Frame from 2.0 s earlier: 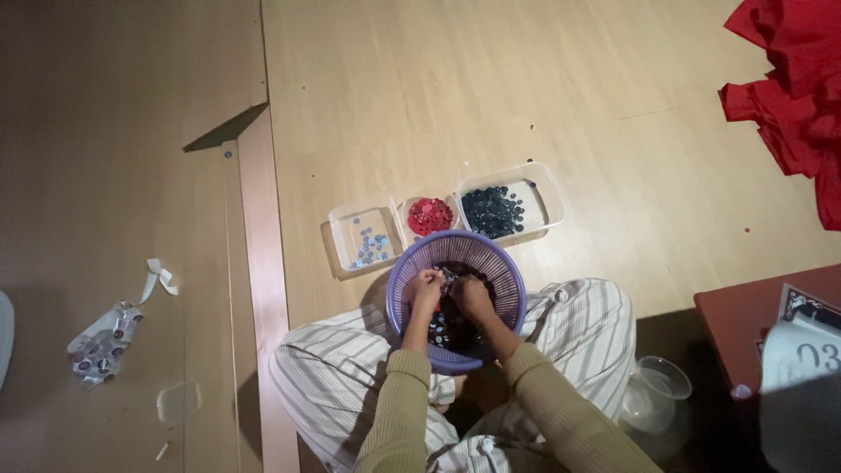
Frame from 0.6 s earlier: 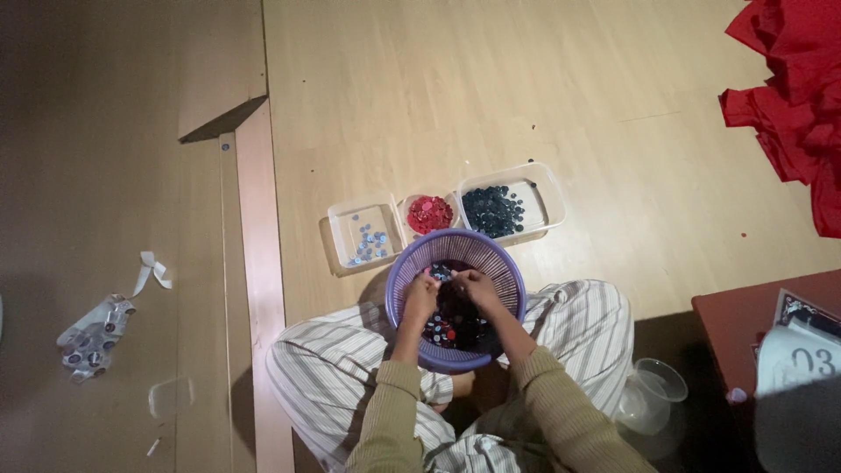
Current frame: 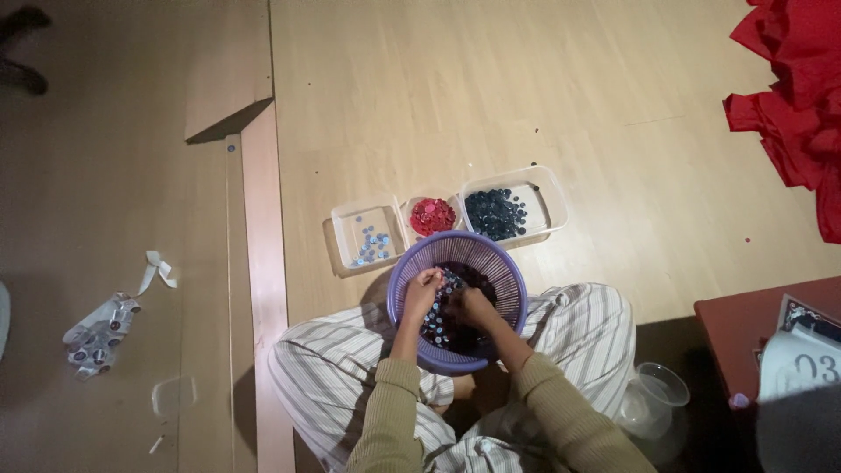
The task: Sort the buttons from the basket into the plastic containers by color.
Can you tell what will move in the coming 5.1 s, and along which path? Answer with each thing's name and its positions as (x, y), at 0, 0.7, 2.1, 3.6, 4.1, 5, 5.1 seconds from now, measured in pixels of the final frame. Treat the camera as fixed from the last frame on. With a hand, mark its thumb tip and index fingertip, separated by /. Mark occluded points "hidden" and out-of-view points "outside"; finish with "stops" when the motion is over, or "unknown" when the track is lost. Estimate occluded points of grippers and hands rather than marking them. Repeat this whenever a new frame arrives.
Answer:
small red button: hidden hidden (440, 276) (432, 216) hidden hidden hidden
left hand: (439, 272)/(442, 271) (434, 267)/(441, 276) (440, 273)/(443, 272) (431, 220)/(437, 220) (436, 215)/(433, 223) (443, 248)/(437, 255) (452, 287)/(437, 281)
right hand: (447, 309)/(451, 307) (445, 293)/(447, 292) (458, 275)/(456, 276) (454, 300)/(449, 296) (462, 283)/(457, 282) (466, 296)/(470, 292) (483, 283)/(476, 293)

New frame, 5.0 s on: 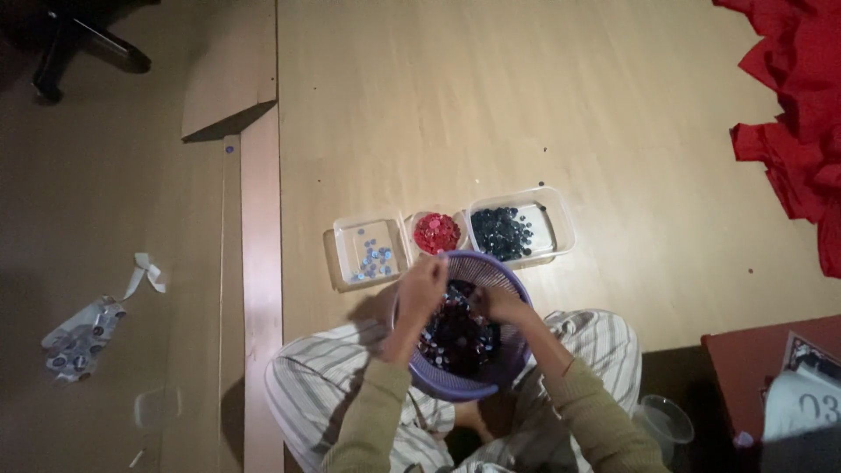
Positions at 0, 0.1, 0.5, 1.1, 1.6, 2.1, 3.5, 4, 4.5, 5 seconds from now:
pile of mixed buttons: (460, 332) (465, 326) (457, 313) (456, 315) stops
left hand: (451, 261)/(443, 268) (456, 300)/(440, 293) (451, 327)/(437, 303) (438, 276)/(443, 275) (442, 279)/(445, 277) (439, 284)/(429, 266) (448, 277)/(447, 277) (440, 276)/(440, 276) (446, 276)/(444, 278) (447, 301)/(437, 297)
right hand: (469, 309)/(472, 305) (485, 296)/(477, 305) (459, 316)/(460, 298) (475, 287)/(462, 273) (475, 288)/(463, 273) (471, 286)/(474, 280) (471, 294)/(469, 284) (466, 290)/(469, 282) (460, 300)/(466, 296) (469, 295)/(474, 296)

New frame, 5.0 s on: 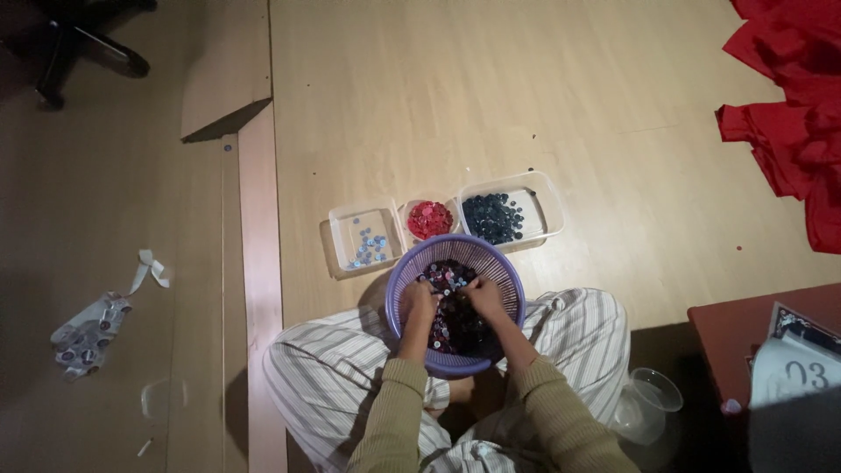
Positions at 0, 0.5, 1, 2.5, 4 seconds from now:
left hand: (441, 295)/(432, 293) (438, 278)/(438, 281) (435, 275)/(437, 288) (442, 273)/(445, 283) (447, 281)/(433, 284)
right hand: (463, 289)/(469, 290) (458, 292)/(461, 291) (455, 291)/(460, 290) (468, 269)/(463, 275) (465, 272)/(462, 276)

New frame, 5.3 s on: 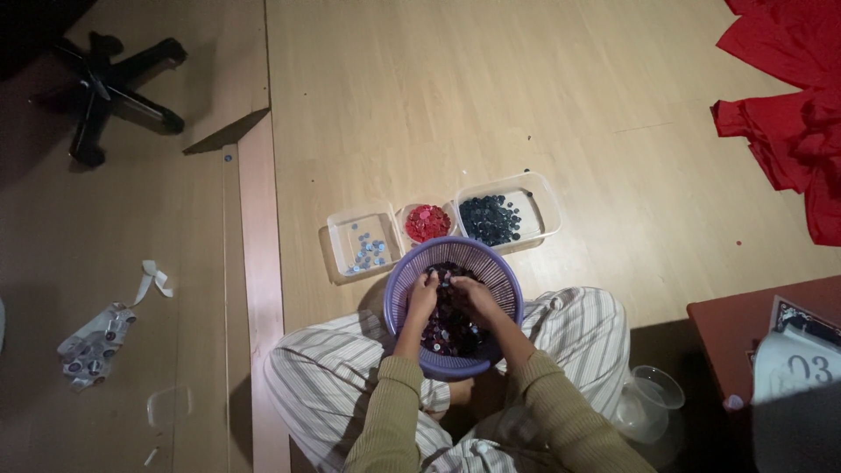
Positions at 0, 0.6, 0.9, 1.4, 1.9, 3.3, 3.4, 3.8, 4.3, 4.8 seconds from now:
pile of mixed buttons: (452, 315) (452, 315) (452, 315) (452, 315) (452, 315) (452, 315) (452, 315) (452, 315) (442, 302) (448, 298)
few dark buttons: hidden hidden (442, 278) (446, 284) (433, 278) (492, 216) hidden hidden hidden hidden
left hand: (434, 270)/(434, 276) (438, 269)/(434, 275) (448, 274)/(442, 280) (453, 287)/(447, 287) (436, 281)/(437, 279) (496, 220)/(490, 210) (492, 217)/(485, 204) (481, 220)/(479, 217) (450, 350)/(428, 335) (461, 310)/(450, 312)
right hand: (450, 278)/(447, 278) (449, 283)/(451, 273) (449, 280)/(448, 280) (461, 276)/(456, 278) (465, 278)/(465, 283) (533, 272)/(531, 266) (534, 271)/(531, 266) (538, 268)/(534, 260) (463, 316)/(466, 316) (459, 296)/(455, 302)

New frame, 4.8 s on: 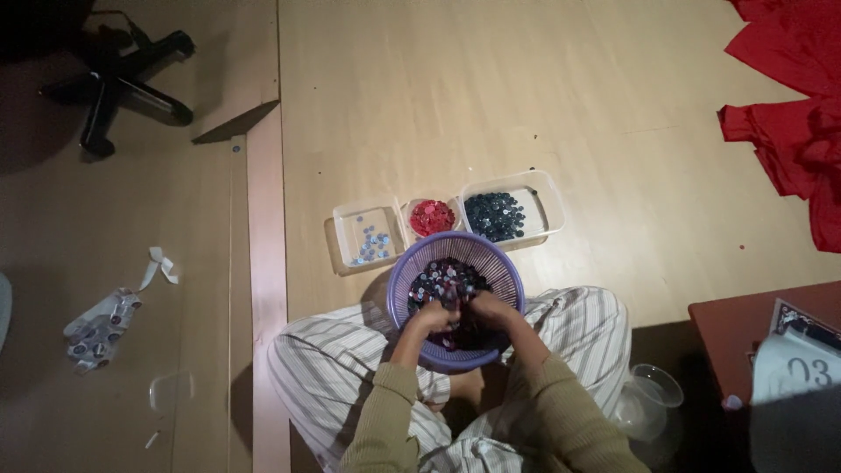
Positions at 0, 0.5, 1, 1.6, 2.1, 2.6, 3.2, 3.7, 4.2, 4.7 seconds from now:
left hand: (465, 314)/(453, 315) (435, 285)/(436, 281) (438, 284)/(439, 283) (440, 282)/(444, 288) (442, 293)/(441, 299) (442, 299)/(441, 295) (444, 285)/(440, 289) (444, 277)/(445, 275) stops
right hand: (463, 299)/(459, 306) (483, 294)/(470, 282) (476, 282)/(470, 276) (467, 285)/(470, 284) (476, 290)/(477, 288) (465, 291)/(461, 285) (463, 288)/(466, 281) (453, 291)/(456, 286) (455, 278)/(454, 276) (456, 278)/(457, 275)

